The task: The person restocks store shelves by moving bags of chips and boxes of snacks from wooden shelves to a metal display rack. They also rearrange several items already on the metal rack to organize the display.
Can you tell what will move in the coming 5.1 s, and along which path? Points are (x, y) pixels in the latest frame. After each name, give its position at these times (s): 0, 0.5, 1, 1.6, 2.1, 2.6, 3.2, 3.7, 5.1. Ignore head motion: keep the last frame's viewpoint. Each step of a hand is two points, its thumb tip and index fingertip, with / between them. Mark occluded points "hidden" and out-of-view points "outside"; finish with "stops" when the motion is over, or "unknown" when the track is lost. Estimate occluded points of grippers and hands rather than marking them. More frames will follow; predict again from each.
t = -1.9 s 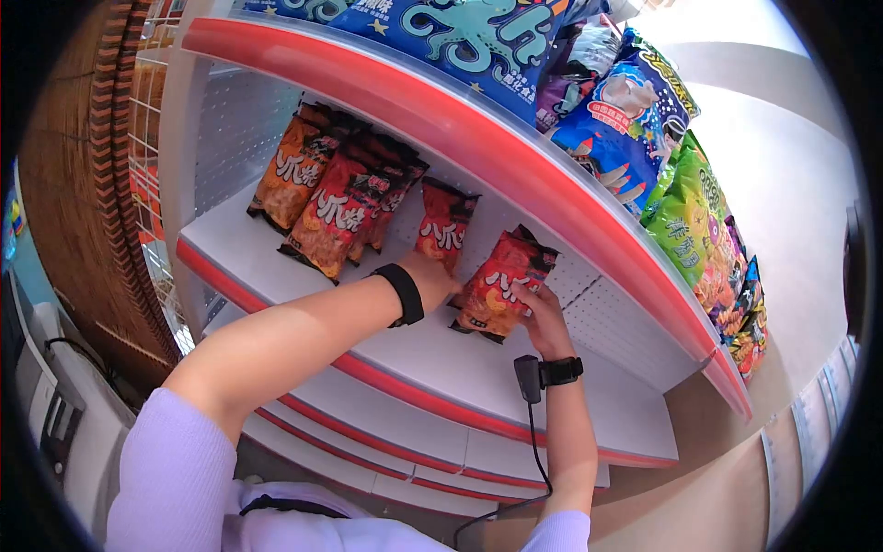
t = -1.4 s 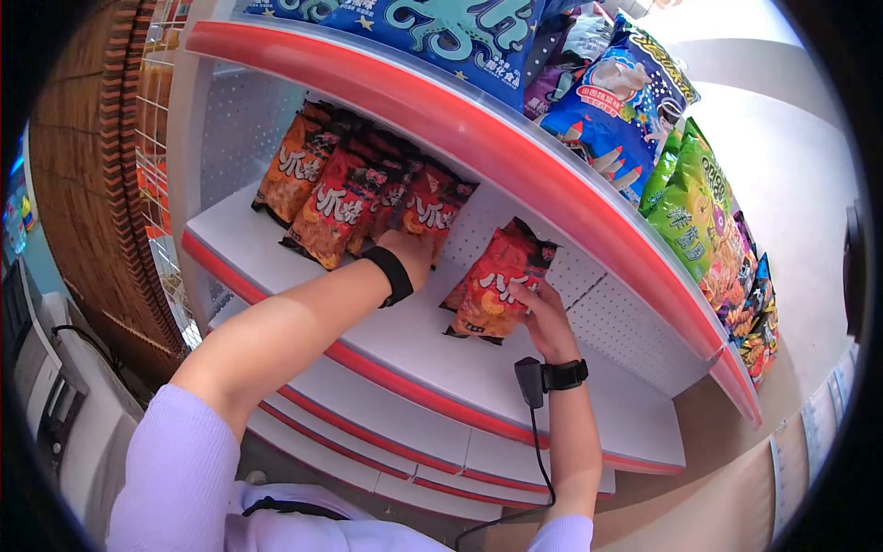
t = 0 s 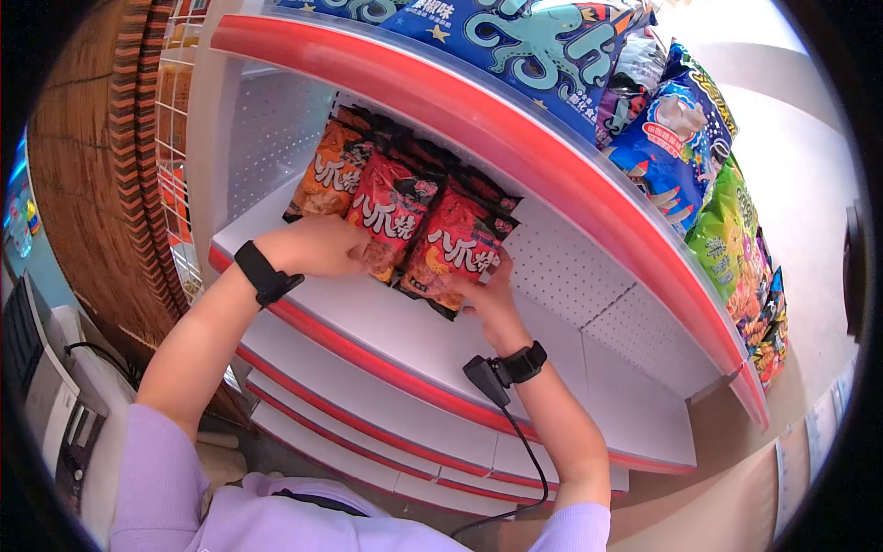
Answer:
red snack bags with black edges: (459, 251) (458, 249) (479, 280) hidden hidden hidden hidden hidden hidden
left hand: (364, 274)/(352, 259) (352, 298)/(358, 269) (341, 407)/(351, 407) outside unknown
right hand: (444, 276)/(491, 246) (443, 278)/(502, 251) (516, 495)/(535, 479) outside unknown

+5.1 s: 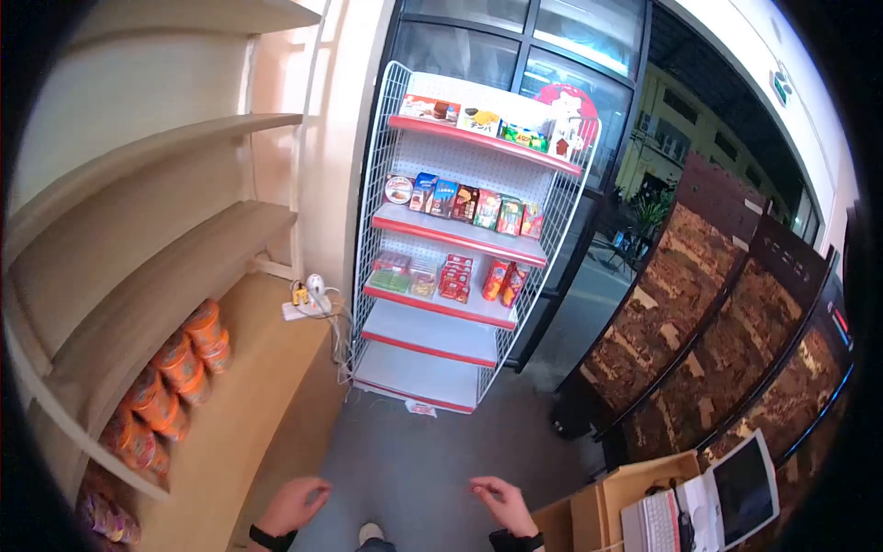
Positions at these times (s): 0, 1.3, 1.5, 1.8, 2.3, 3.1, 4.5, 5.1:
stack of orange and white wafer boxes: (429, 109) (429, 109) (429, 109) (404, 100) (406, 101) (342, 137) (301, 278) (317, 259)
stack of orange and white wafer boxes: hidden hidden hidden hidden hidden (432, 98) (434, 110) (452, 44)
left hand: (329, 495)/(329, 489) (349, 258)/(347, 256) (349, 245)/(349, 245) (343, 244)/(342, 246) (345, 242)/(347, 243) (368, 168)/(345, 162) (326, 246)/(323, 250) (340, 233)/(327, 229)
right hand: (480, 487)/(475, 481) (440, 101)/(438, 98) (433, 87)/(433, 84) (428, 105)/(429, 90) (429, 111)/(428, 97) (397, 120)/(388, 113) (435, 110)/(437, 100) (460, 58)/(461, 41)

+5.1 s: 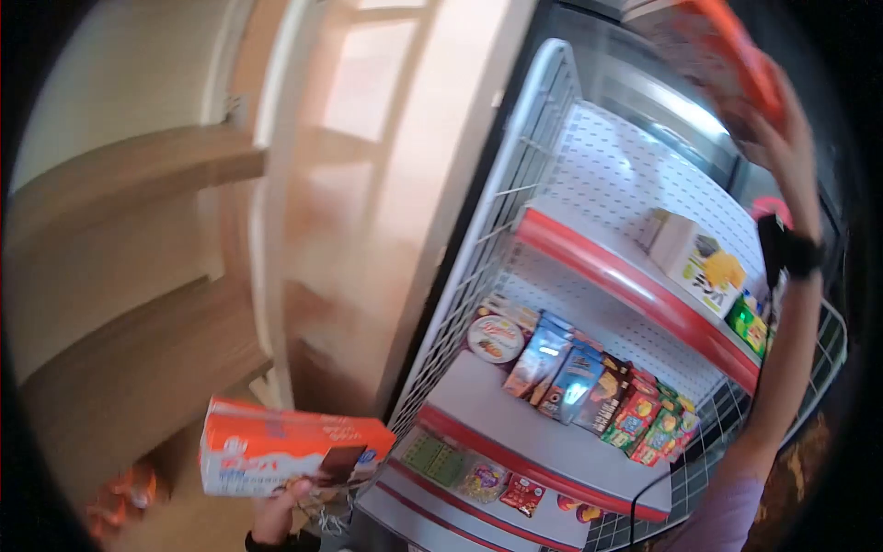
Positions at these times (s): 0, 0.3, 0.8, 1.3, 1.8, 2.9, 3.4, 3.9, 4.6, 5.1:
stack of orange and white wafer boxes: (292, 451) (263, 533) outside outside hidden hidden hidden hidden hidden hidden
stack of orange and white wafer boxes: (706, 58) (725, 116) outside outside outside hidden hidden hidden hidden hidden
left hand: (308, 488)/(291, 458) outside/(260, 529) outside outside unknown
right hand: (742, 104)/(746, 58) (742, 257)/(757, 165) outside outside (196, 550)/(171, 532) unknown

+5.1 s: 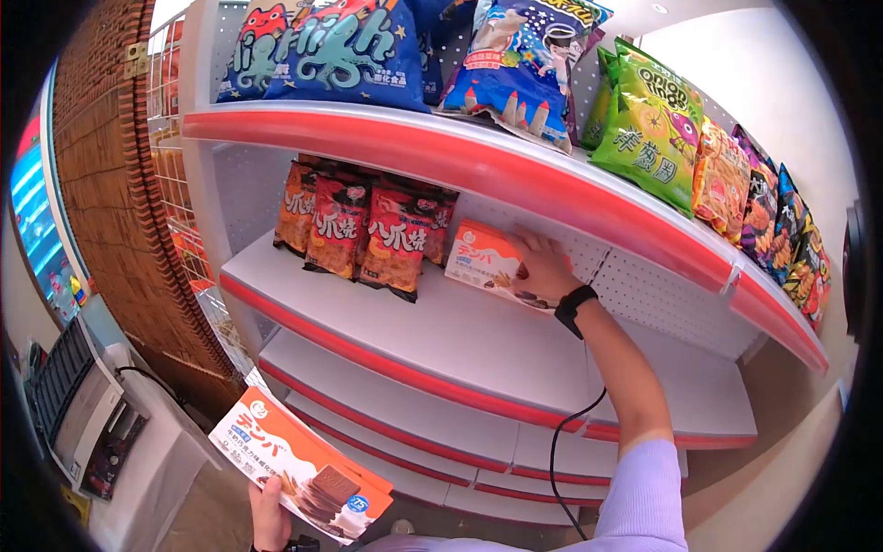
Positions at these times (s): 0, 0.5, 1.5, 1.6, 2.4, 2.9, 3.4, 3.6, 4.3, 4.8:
stack of orange and white wafer boxes: (299, 462) (367, 423) (503, 290) (502, 291) (501, 292) (482, 287) (504, 308) (504, 308) hidden hidden
left hand: (274, 479)/(278, 466) (341, 457)/(340, 420) (358, 477)/(364, 465) (357, 476)/(364, 464) (322, 467)/(329, 458) (279, 452)/(292, 449) (388, 523)/(402, 524) (450, 492)/(459, 495) outside unknown
right hand: (512, 282)/(510, 235) (443, 426)/(427, 351) (506, 293)/(506, 249) (502, 294)/(507, 249) (541, 303)/(566, 269) (537, 304)/(566, 290) outside outside unknown

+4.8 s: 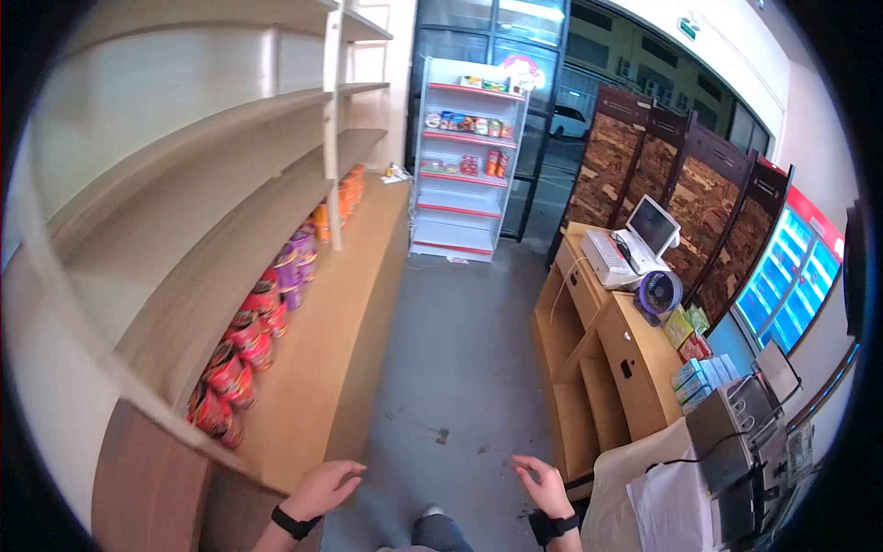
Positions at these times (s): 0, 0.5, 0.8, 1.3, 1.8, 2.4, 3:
left hand: (361, 481)/(362, 471) (432, 289)/(432, 287) (410, 260)/(408, 259) (445, 184)/(446, 184) (447, 165)/(446, 165) (432, 144)/(432, 145) (436, 142)/(436, 143)
right hand: (519, 469)/(517, 459) (509, 285)/(508, 281) (462, 250)/(458, 247) (485, 203)/(485, 203) (484, 152)/(482, 151) (473, 89)/(471, 86) (471, 82)/(471, 76)

